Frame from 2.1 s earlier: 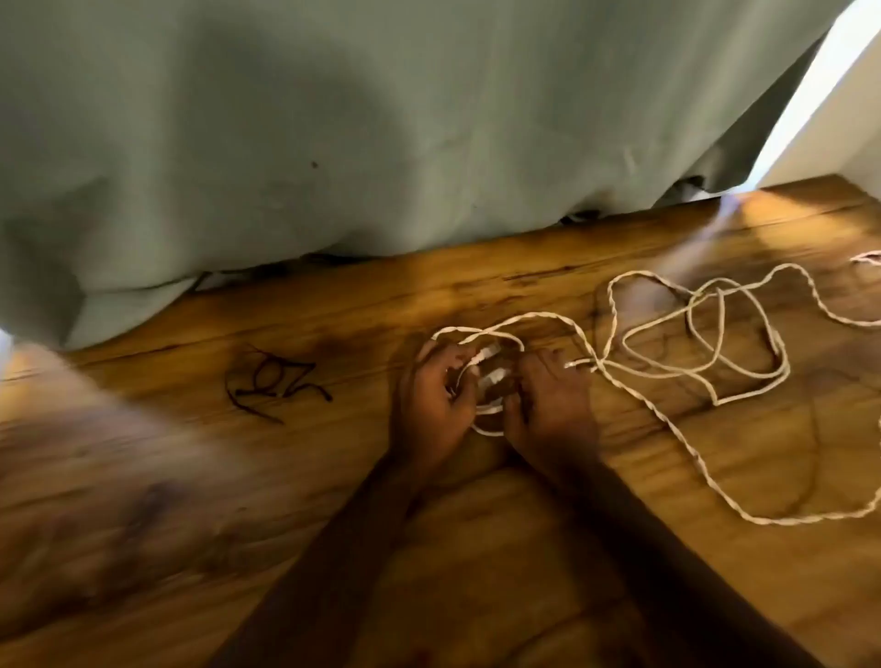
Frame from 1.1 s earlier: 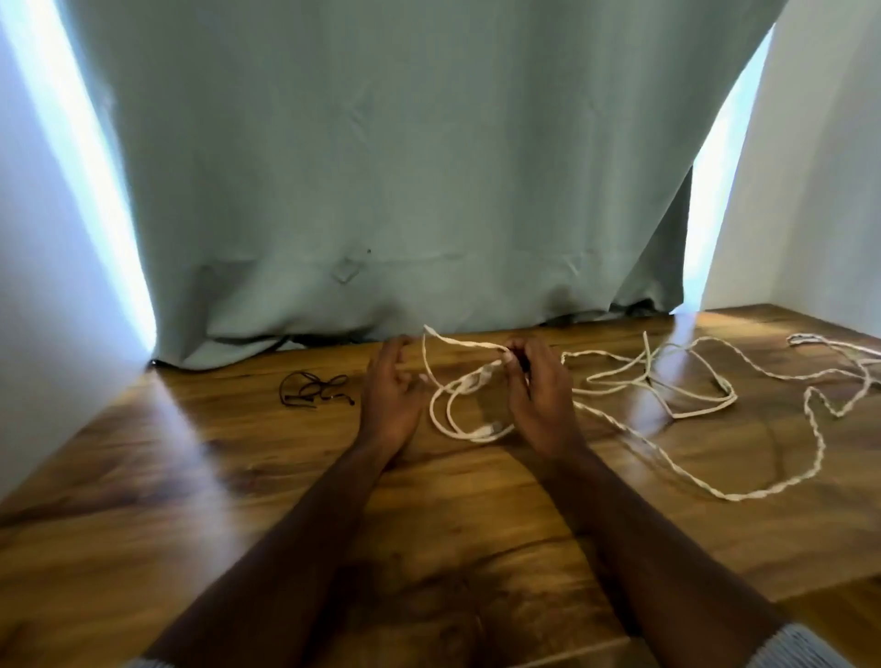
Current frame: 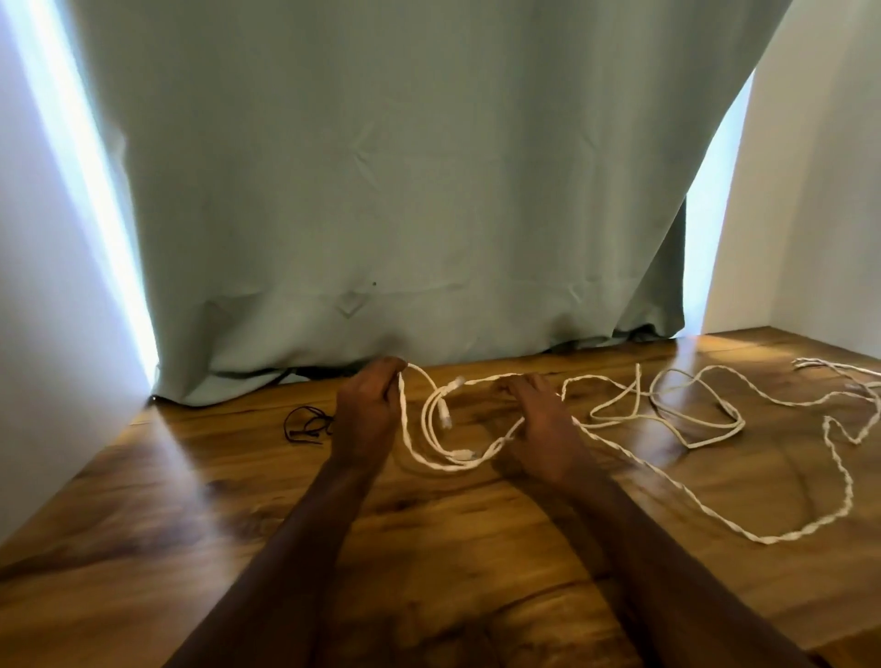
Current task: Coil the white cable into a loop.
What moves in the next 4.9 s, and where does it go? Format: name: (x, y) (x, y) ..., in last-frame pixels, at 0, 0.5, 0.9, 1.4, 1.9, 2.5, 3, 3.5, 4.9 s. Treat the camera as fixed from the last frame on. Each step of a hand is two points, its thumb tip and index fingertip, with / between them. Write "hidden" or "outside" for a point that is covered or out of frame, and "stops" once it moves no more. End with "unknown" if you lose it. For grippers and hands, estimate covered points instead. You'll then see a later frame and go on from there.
white twisted cable: (434, 461) (415, 452) (400, 447) (413, 430) (444, 347) (462, 324) (501, 333) (516, 362) (472, 326)
smooth white network cable: (661, 410) (661, 410) (661, 410) (661, 410) (661, 410) (661, 410) (612, 387) (616, 390) (696, 391)
left hand: (395, 373)/(403, 362) (376, 369)/(384, 373) (360, 348)/(362, 352) (385, 361)/(388, 361) (499, 379)/(499, 372) (488, 328)/(494, 335) (497, 336)/(504, 335) (548, 335)/(556, 339) (552, 328)/(556, 329)
right hand: (501, 440)/(494, 389) (454, 390)/(445, 376) (524, 424)/(483, 397) (489, 410)/(481, 404) (474, 352)/(471, 347) (576, 378)/(568, 363) (572, 318)/(575, 331) (542, 319)/(542, 312) (552, 350)/(568, 318)

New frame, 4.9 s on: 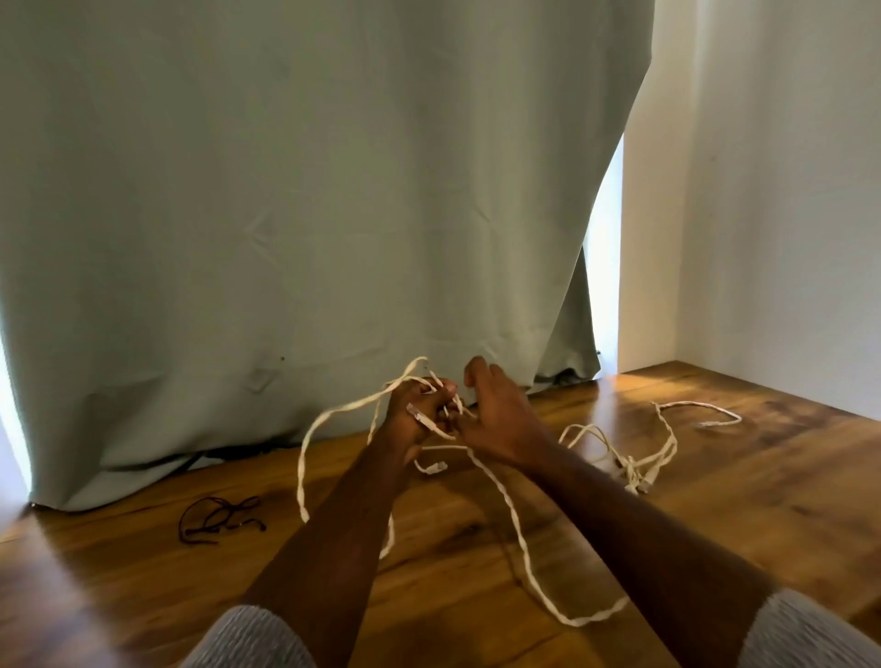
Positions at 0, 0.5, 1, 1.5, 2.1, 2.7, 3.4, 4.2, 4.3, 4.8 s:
white twisted cable: (372, 399) (362, 413) (346, 371) (400, 382) (323, 400) (325, 366) (358, 415) (365, 469) (359, 471) (379, 451)
smooth white network cable: (592, 443) (528, 463) (505, 466) (515, 469) (481, 451) (467, 455) (497, 444) (489, 449) (483, 437) (469, 430)
long white twisted cable: (661, 448) (685, 460) (731, 472) stops
left hand: (454, 392)/(458, 393) (416, 390)/(414, 391) (408, 370)/(411, 371) (481, 420)/(484, 422) (424, 403)/(428, 412) (400, 389)/(404, 395) (500, 401)/(502, 398) (473, 384)/(475, 394) (466, 383)/(470, 393) (454, 395)/(460, 401)
right hand: (449, 417)/(462, 385) (494, 403)/(478, 384) (476, 442)/(477, 448) (457, 380)/(464, 392) (496, 418)/(491, 408) (481, 408)/(483, 409) (480, 378)/(480, 376) (500, 407)/(498, 403) (495, 406)/(493, 404) (502, 421)/(493, 416)

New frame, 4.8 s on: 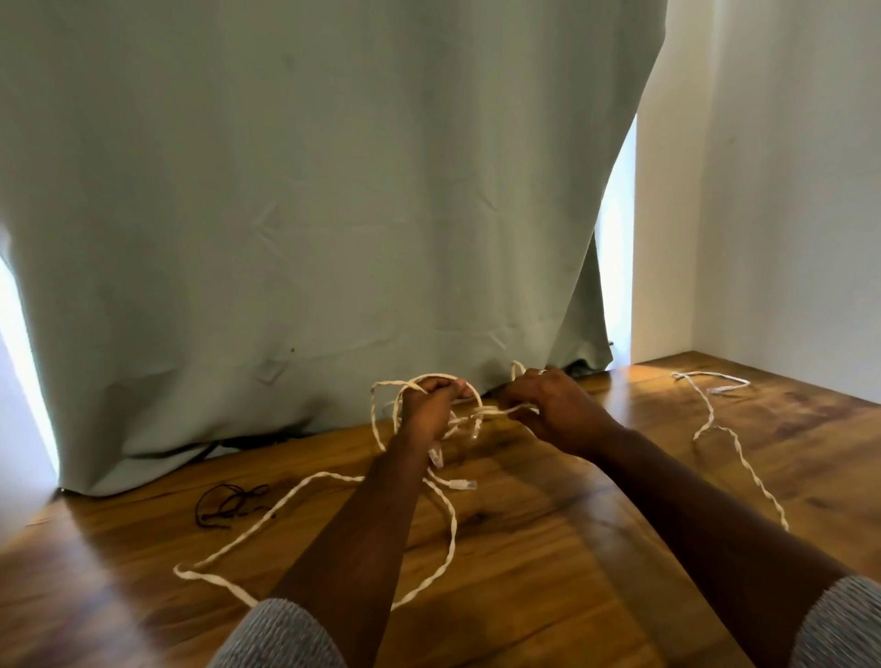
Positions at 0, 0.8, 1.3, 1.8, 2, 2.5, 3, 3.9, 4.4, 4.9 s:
white twisted cable: (385, 441) (454, 480) (505, 286) (417, 390) (394, 414) (378, 443) (379, 447) (369, 484) (361, 494) (345, 490)
smooth white network cable: (475, 420) (420, 500) stops
left hand: (460, 385)/(466, 391) (482, 379)/(493, 390) (499, 311)/(489, 324) (411, 420)/(415, 455) (342, 430)/(359, 443) (341, 433)/(369, 443) (343, 442)/(366, 461) (362, 449)/(371, 481) (352, 466)/(345, 495) (332, 447)/(357, 495)
right hand: (507, 411)/(498, 406) (501, 355)/(493, 353) (576, 157)/(560, 137) (451, 369)/(430, 351) (426, 395)/(407, 377) (384, 398)/(357, 388) (375, 484)/(357, 441) (369, 488)/(369, 498) (359, 464)/(354, 477) (357, 452)/(345, 461)

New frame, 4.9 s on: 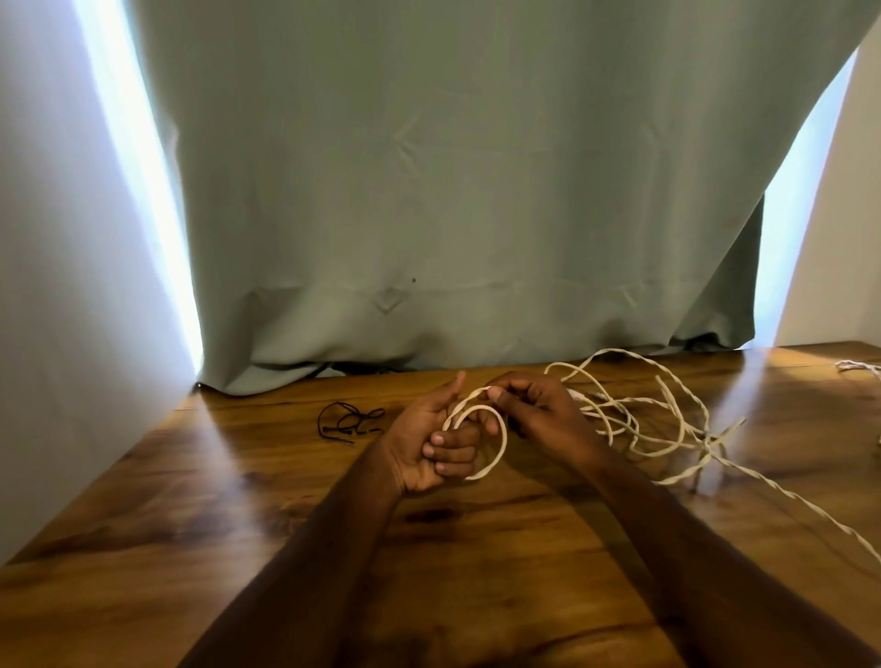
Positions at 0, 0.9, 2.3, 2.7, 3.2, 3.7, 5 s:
white twisted cable: (479, 424) (472, 415) (437, 392) (457, 394) (461, 406) (478, 400) (460, 381)
left hand: (468, 379)/(498, 432) (468, 367)/(462, 406) (418, 337)/(437, 331) (467, 373)/(476, 391) (442, 345)/(502, 406) (459, 351)/(482, 397) (433, 343)/(467, 359)
right hand: (491, 389)/(477, 396) (490, 378)/(485, 413) (469, 451)/(477, 435) (474, 433)/(470, 423) (502, 404)/(508, 416) (498, 379)/(483, 394) (510, 380)/(508, 393)

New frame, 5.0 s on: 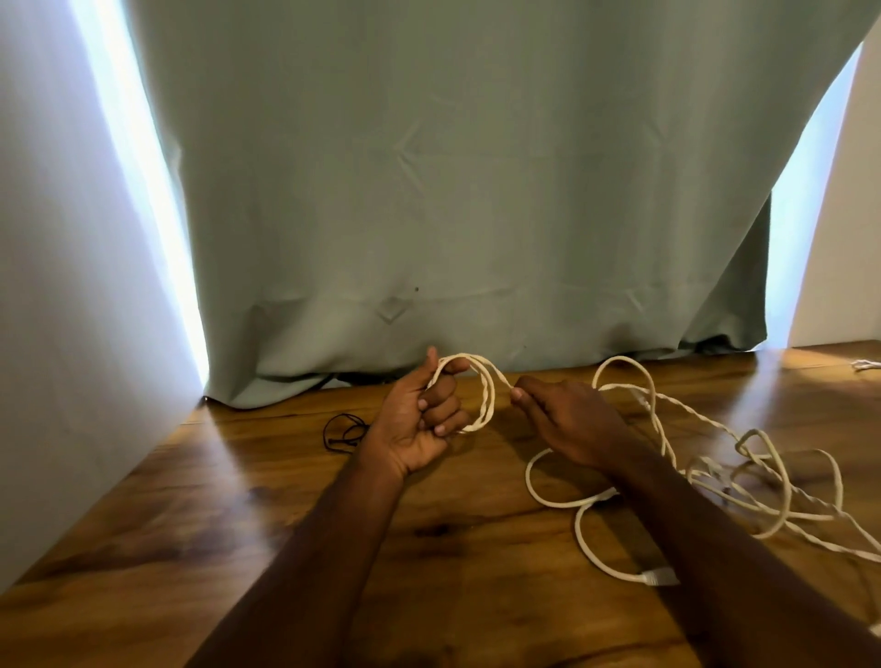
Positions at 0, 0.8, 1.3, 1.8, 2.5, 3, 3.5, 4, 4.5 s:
white twisted cable: (464, 390) (444, 359) (498, 384) (520, 413) (485, 405) (494, 408) (495, 409) (468, 369) (442, 363)
left hand: (436, 352)/(470, 368) (452, 350)/(456, 332) (494, 393)/(506, 391) (517, 386)/(518, 414) (475, 372)/(469, 396) (475, 368)/(483, 401) (478, 363)/(478, 395) (436, 339)/(467, 342) (439, 343)/(454, 338)
right hand: (516, 388)/(514, 401) (487, 416)/(474, 402) (509, 414)/(501, 389) (538, 382)/(543, 390) (498, 388)/(501, 332) (496, 376)/(490, 386) (508, 362)/(503, 388) (510, 400)/(501, 419) (476, 446)/(480, 437)

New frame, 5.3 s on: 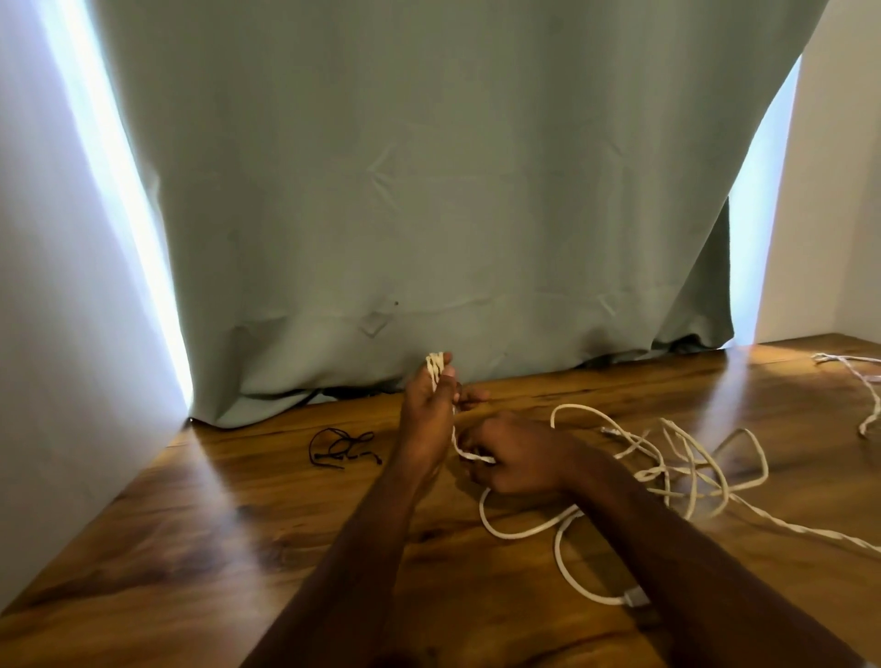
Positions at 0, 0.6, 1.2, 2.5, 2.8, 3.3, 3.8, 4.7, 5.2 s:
white twisted cable: (438, 379) (494, 435) (494, 419) (447, 356) (432, 347) (414, 358) (469, 383) (455, 419) (483, 424)
left hand: (448, 369)/(456, 354) (488, 383)/(496, 425) (473, 374)/(480, 414) (402, 327)/(430, 343) (392, 323)/(434, 316) (407, 334)/(409, 346) (480, 386)/(479, 384) (450, 386)/(448, 409) (459, 366)/(478, 410)
right hand: (464, 467)/(471, 470) (491, 405)/(487, 399) (500, 379)/(493, 407) (548, 342)/(539, 349) (499, 370)/(490, 383) (456, 462)/(449, 446) (468, 448)/(467, 462) (459, 406)/(452, 411) (501, 363)/(499, 390)

